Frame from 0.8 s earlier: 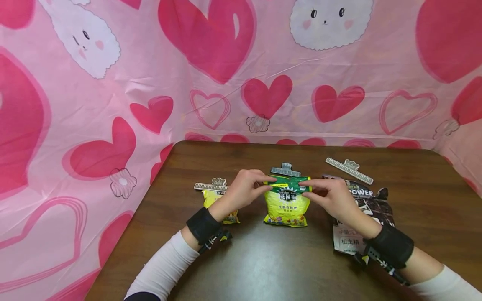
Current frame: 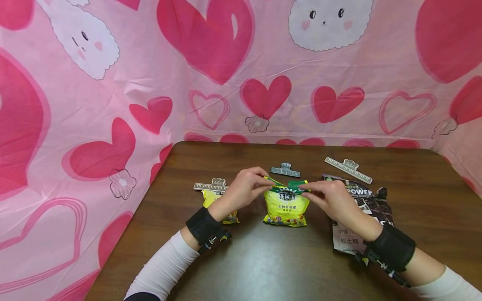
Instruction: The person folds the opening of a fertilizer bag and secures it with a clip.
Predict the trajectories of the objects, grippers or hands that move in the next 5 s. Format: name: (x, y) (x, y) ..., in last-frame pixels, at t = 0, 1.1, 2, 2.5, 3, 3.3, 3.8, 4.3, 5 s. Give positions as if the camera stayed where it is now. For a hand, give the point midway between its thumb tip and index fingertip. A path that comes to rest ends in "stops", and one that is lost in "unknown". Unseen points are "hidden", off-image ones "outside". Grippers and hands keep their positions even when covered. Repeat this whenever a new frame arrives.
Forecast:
left hand: (270, 189) (270, 189) (270, 190) (279, 192) (283, 194) (283, 194) (284, 194) (283, 195) (277, 192)
right hand: (299, 193) (301, 196) (301, 197) (291, 194) (286, 194) (286, 193) (286, 193) (287, 195) (293, 195)

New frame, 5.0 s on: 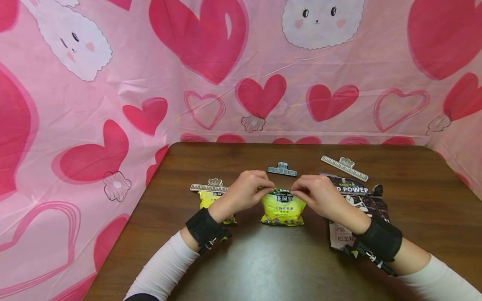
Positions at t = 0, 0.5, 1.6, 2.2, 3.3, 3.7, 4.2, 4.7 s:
left hand: (273, 192) (271, 193) (263, 192) stops
right hand: (289, 194) (290, 195) (301, 197) (300, 193) (293, 176) (282, 165) stops

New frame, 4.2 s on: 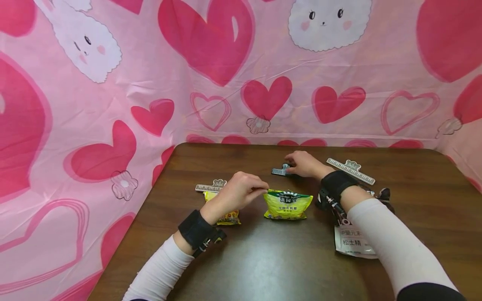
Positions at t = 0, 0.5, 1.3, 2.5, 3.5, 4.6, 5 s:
black bag clip: (285, 171) (286, 171) (288, 173) (295, 176) (295, 185) (291, 191) (290, 192)
right hand: (283, 166) (284, 168) (286, 168) (294, 172) (295, 182) (289, 188) (288, 188)

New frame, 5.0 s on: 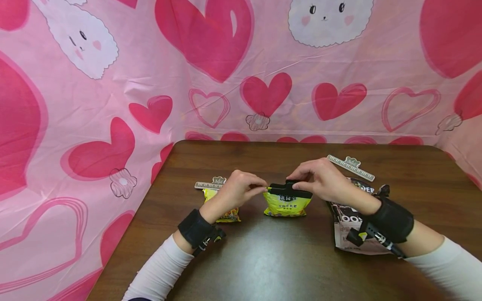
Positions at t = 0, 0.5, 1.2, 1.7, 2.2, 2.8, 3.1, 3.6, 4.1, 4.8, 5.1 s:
yellow and green fertilizer bag: (286, 203) (286, 203) (287, 204) (285, 204) (285, 203) (285, 204) (287, 202) (280, 197) (275, 194) stops
black bag clip: (291, 190) (289, 191) (289, 191) (289, 191) (289, 191) (289, 191) (289, 190) (281, 182) (275, 176) stops
left hand: (265, 191) (265, 191) (265, 190) (265, 191) (265, 191) (265, 192) (266, 191) (258, 183) (253, 176) stops
right hand: (288, 185) (286, 187) (286, 188) (285, 188) (286, 189) (298, 197) (299, 197) (290, 189) (286, 181) stops

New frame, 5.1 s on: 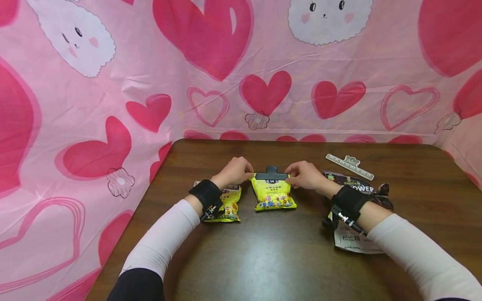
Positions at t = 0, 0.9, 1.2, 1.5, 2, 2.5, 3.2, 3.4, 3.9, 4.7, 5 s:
black and silver Bud Power bag: (363, 212) (363, 212) (363, 212) (363, 212) (363, 212) (363, 212) (364, 214) (365, 214) (364, 215) (344, 183) (341, 184)
left hand: (251, 176) (251, 181) (260, 172) (282, 170) (310, 177) (322, 184) (327, 189) (328, 188) (327, 188) (312, 161) (311, 163)
right hand: (283, 179) (284, 181) (294, 175) (314, 169) (365, 173) (388, 189) (384, 197) (383, 196) (381, 187) (384, 170) (385, 172)

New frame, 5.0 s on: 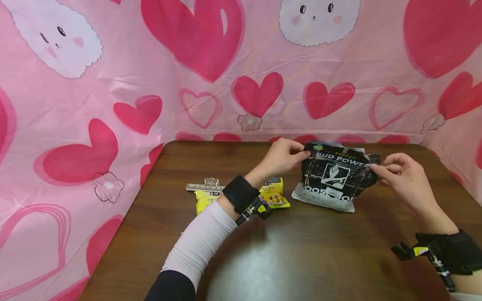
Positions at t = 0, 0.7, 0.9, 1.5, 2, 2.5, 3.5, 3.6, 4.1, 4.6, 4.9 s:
left hand: (304, 159) (304, 158) (303, 158) (307, 158) (315, 148) (315, 162) (312, 166) (312, 167) (312, 168) (310, 170) (306, 171)
right hand: (376, 166) (373, 173) (373, 173) (373, 176) (372, 180) (371, 180) (368, 180) (368, 180) (368, 184) (369, 187) (369, 188)

